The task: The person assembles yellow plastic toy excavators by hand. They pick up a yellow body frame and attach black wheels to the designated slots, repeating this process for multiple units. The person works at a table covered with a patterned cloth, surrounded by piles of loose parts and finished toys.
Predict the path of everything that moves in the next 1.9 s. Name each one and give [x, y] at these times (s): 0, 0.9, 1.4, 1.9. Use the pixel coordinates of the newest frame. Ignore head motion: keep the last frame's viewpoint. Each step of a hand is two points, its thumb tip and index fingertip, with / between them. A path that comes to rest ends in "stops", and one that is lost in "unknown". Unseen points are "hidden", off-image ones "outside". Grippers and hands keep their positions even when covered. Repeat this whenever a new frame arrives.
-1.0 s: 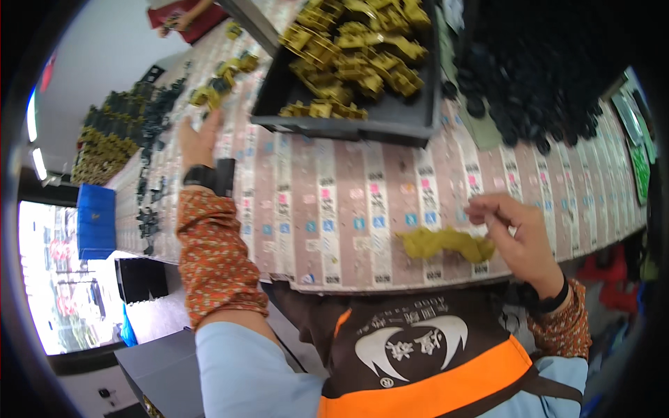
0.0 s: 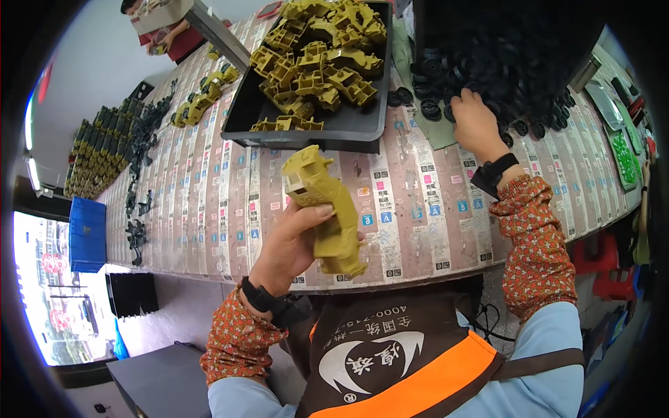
yellow toy excavator body frame: [326, 209] [345, 233] [361, 236] [372, 229]
black toy wheel: hidden [389, 189] [381, 199] [394, 207]
left hand: [322, 211]/[330, 176] [330, 210]/[352, 186] [376, 226]/[345, 193] [388, 238]/[350, 195]
right hand: [461, 119]/[457, 108] [399, 206]/[386, 176] [390, 214]/[380, 180] [405, 233]/[401, 188]

